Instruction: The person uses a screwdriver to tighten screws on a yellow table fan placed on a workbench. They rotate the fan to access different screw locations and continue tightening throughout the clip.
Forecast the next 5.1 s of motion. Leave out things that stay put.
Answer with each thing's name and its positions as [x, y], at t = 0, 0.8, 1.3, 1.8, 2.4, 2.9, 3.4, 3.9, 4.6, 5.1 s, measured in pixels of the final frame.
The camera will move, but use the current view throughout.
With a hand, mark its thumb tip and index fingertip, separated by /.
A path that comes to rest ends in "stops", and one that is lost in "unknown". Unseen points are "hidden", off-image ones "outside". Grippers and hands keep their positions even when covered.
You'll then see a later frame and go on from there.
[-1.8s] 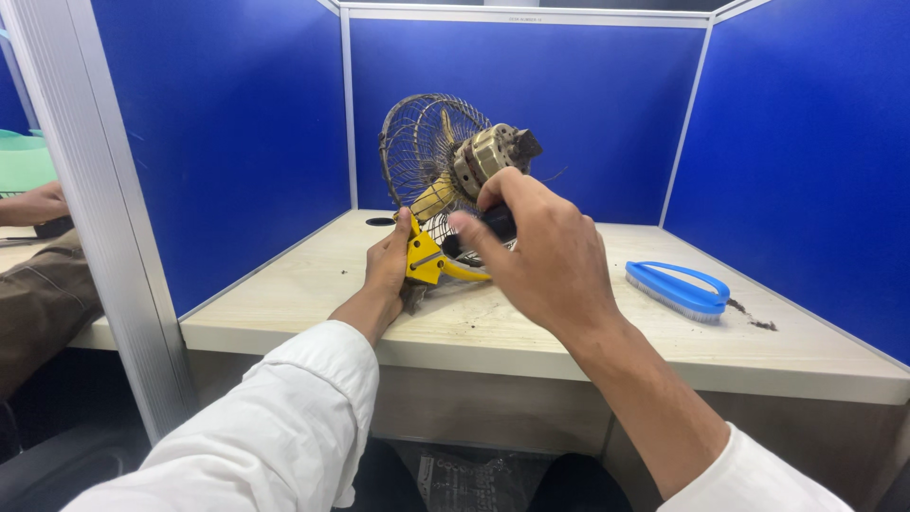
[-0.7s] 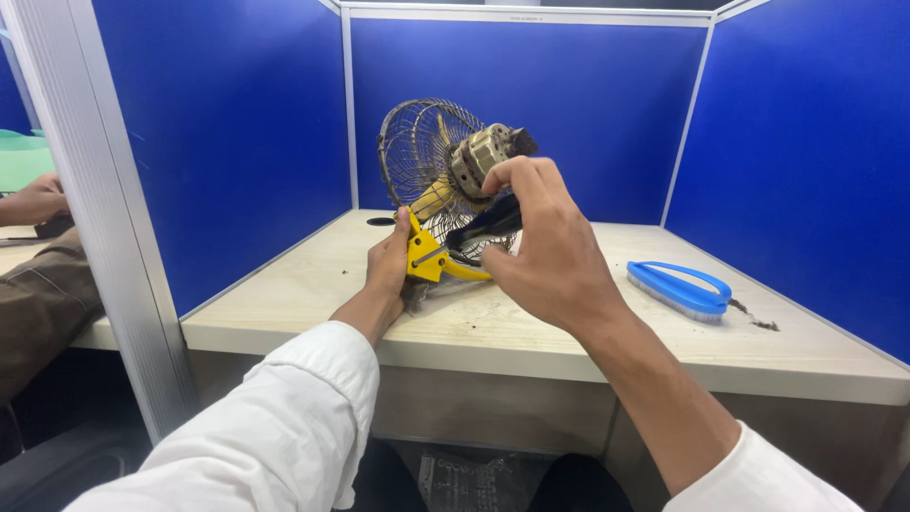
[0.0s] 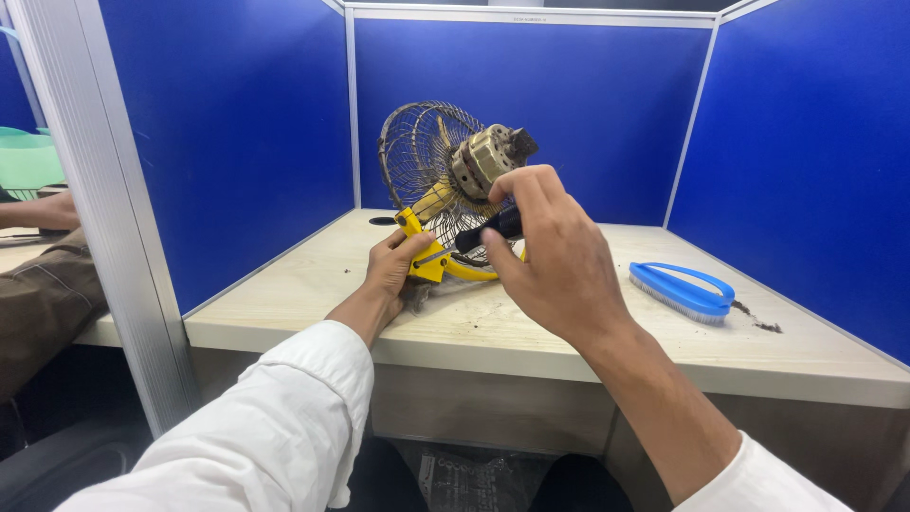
yellow table fan: [449, 188] [450, 192] [451, 191] [451, 194] [451, 192] [451, 193] [449, 192] [448, 199] [428, 215] [398, 215]
black-handled screwdriver: [481, 236] [481, 239] [477, 234] [483, 239] [487, 235] [487, 232] [492, 235] [567, 235] [649, 279] [615, 271]
left hand: [433, 235]/[432, 229] [436, 243]/[431, 235] [439, 243]/[433, 234] [437, 243]/[432, 237] [437, 241]/[434, 236] [438, 242]/[434, 236] [438, 242]/[435, 236] [435, 242]/[433, 240] [399, 226]/[407, 238] [385, 231]/[396, 245]
right hand: [493, 234]/[503, 201] [498, 210]/[505, 206] [487, 233]/[506, 197] [510, 216]/[539, 227] [504, 242]/[515, 182] [505, 205]/[526, 197] [516, 223]/[529, 207] [593, 217]/[602, 206] [683, 266]/[695, 259] [651, 244]/[671, 244]

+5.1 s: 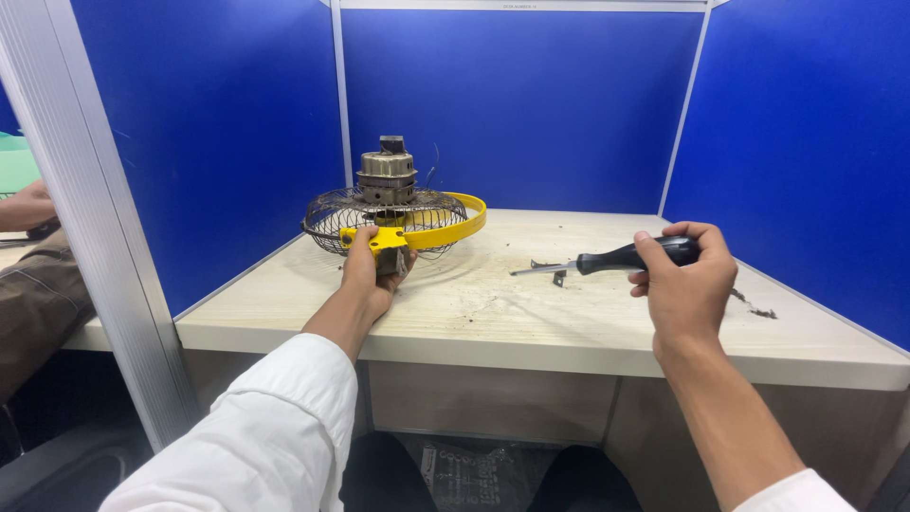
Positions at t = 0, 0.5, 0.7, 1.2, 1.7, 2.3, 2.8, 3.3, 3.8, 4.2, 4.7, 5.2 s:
yellow table fan: [388, 210] [399, 221] [398, 224] [395, 218] [405, 209] [430, 174] [443, 181] [439, 178] [431, 174] [416, 175] stops
black-handled screwdriver: [606, 262] [563, 285] [563, 288] [553, 284] [542, 295] [554, 281] [553, 276] [547, 245] [523, 263] [525, 247] [525, 231] [529, 229]
left hand: [376, 227]/[388, 241] [350, 235]/[367, 255] [357, 241]/[356, 273] [346, 200]/[349, 223] [370, 201]/[337, 217] [401, 193]/[363, 168] [411, 198]/[374, 179] [412, 190]/[363, 182] [408, 182]/[361, 180] [395, 179]/[352, 185] stops
right hand: [641, 234]/[661, 233] [594, 269]/[613, 267] [596, 273]/[612, 270] [574, 288]/[587, 275] [564, 313]/[575, 299] [579, 300]/[585, 297] [581, 293]/[582, 290] [578, 263]/[584, 269] [544, 274]/[552, 296] [544, 258]/[557, 281] [544, 236]/[561, 252] [550, 235]/[565, 253]

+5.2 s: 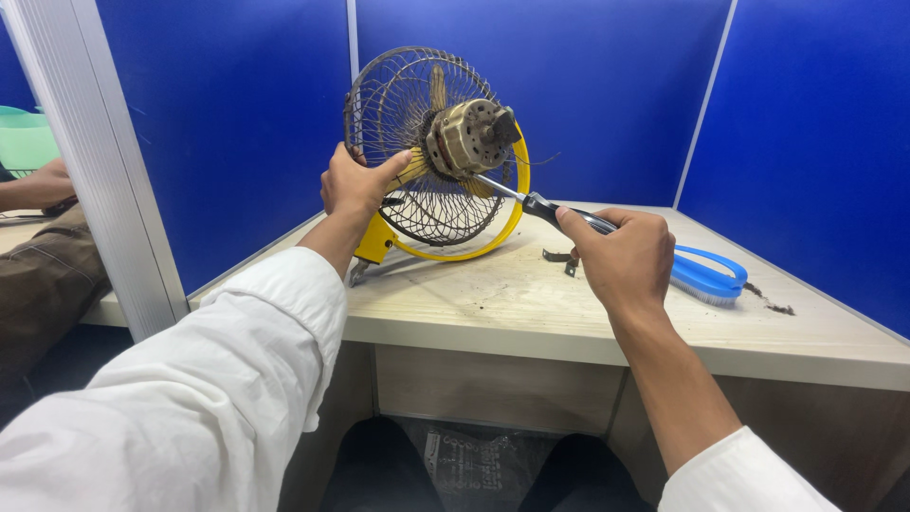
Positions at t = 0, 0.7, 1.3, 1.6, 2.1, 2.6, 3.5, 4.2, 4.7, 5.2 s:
yellow table fan: [432, 156] [434, 151] [435, 149] [435, 151] [440, 149] [440, 149] [439, 146] [445, 149] stops
black-handled screwdriver: [542, 208] [546, 186] [548, 191] [550, 192] [554, 186] [552, 196] [551, 211] [557, 202] [571, 223] [569, 214]
left hand: [411, 158]/[368, 163] [414, 158]/[374, 156] [416, 161]/[372, 159] [417, 160]/[371, 160] [419, 163]/[377, 161] [419, 164]/[381, 159] [420, 164]/[382, 156] [425, 168]/[382, 160] stops
right hand: [563, 214]/[577, 233] [568, 192]/[589, 194] [570, 180]/[582, 212] [573, 182]/[583, 213] [581, 179]/[594, 189] [578, 193]/[587, 189] [561, 231]/[575, 221] [588, 165]/[603, 169] [651, 199]/[606, 222] [605, 200]/[627, 248]

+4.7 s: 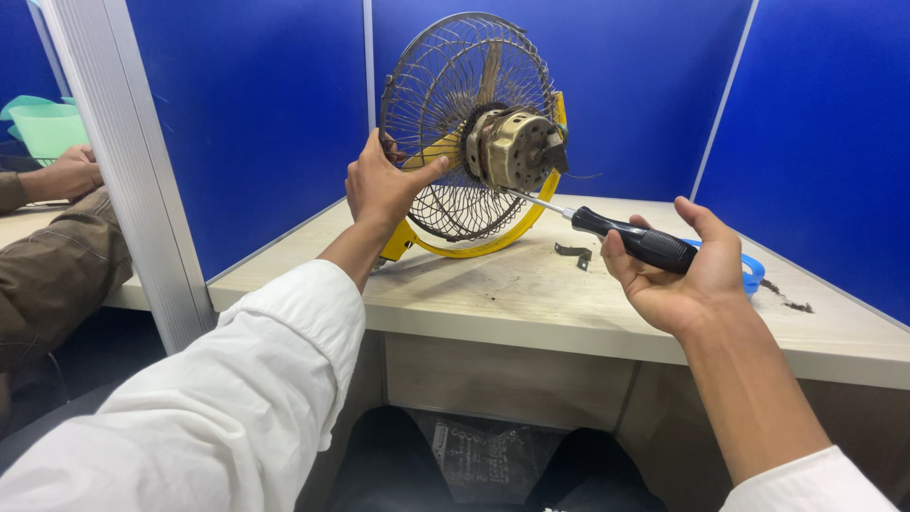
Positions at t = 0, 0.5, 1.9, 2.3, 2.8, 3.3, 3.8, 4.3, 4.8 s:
black-handled screwdriver: [594, 222] [594, 213] [594, 192] [593, 192] [596, 201] [596, 200] [588, 204] stops
right hand: [682, 199]/[632, 222] [632, 199]/[654, 249] [620, 199]/[657, 169] [643, 196]/[664, 172] [636, 192]/[662, 196] [643, 187]/[658, 186] [639, 197]/[655, 192] [650, 201]/[661, 192] [630, 213]/[648, 191]

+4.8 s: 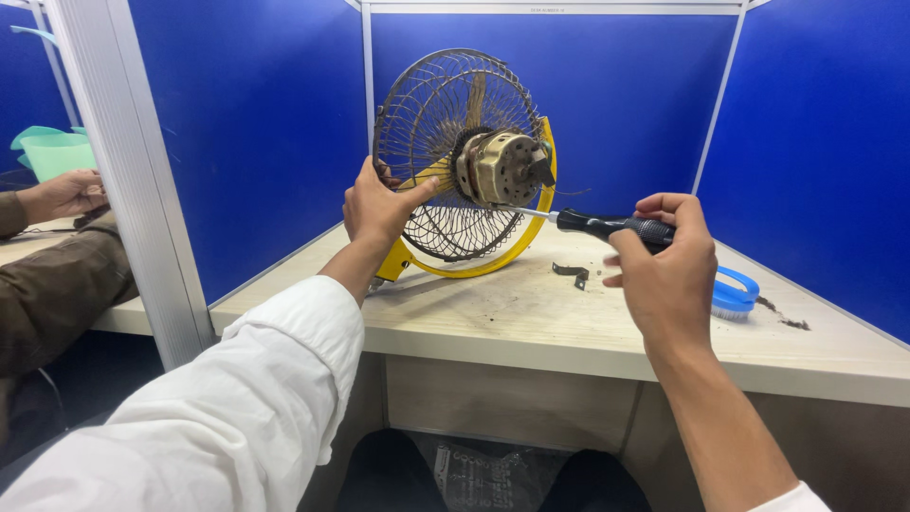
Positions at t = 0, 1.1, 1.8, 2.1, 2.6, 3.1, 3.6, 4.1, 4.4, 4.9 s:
right hand: [621, 231]/[637, 210] [635, 208]/[630, 212] [626, 210]/[627, 211] [632, 217]/[639, 206] [631, 188]/[637, 188] [616, 216]/[635, 182] [627, 203]/[641, 197] [619, 210]/[643, 179] [627, 210]/[637, 208] [614, 230]/[638, 204]

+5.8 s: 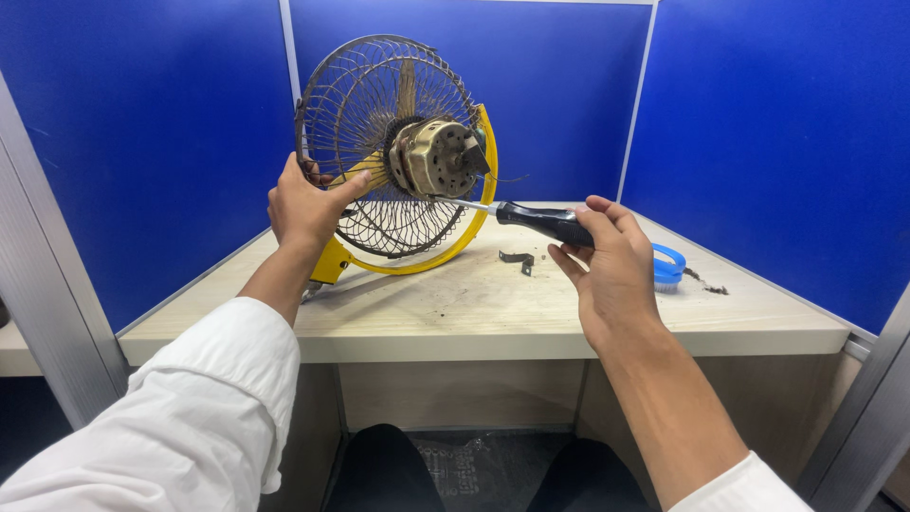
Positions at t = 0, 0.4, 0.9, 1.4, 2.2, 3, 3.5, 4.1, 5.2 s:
right hand: [584, 205]/[580, 200] [562, 208]/[567, 219] [557, 218]/[579, 198] [567, 196]/[576, 214] [570, 188]/[580, 208] [554, 208]/[573, 205] [552, 212]/[573, 196] [550, 231]/[577, 204] [554, 254]/[572, 208]

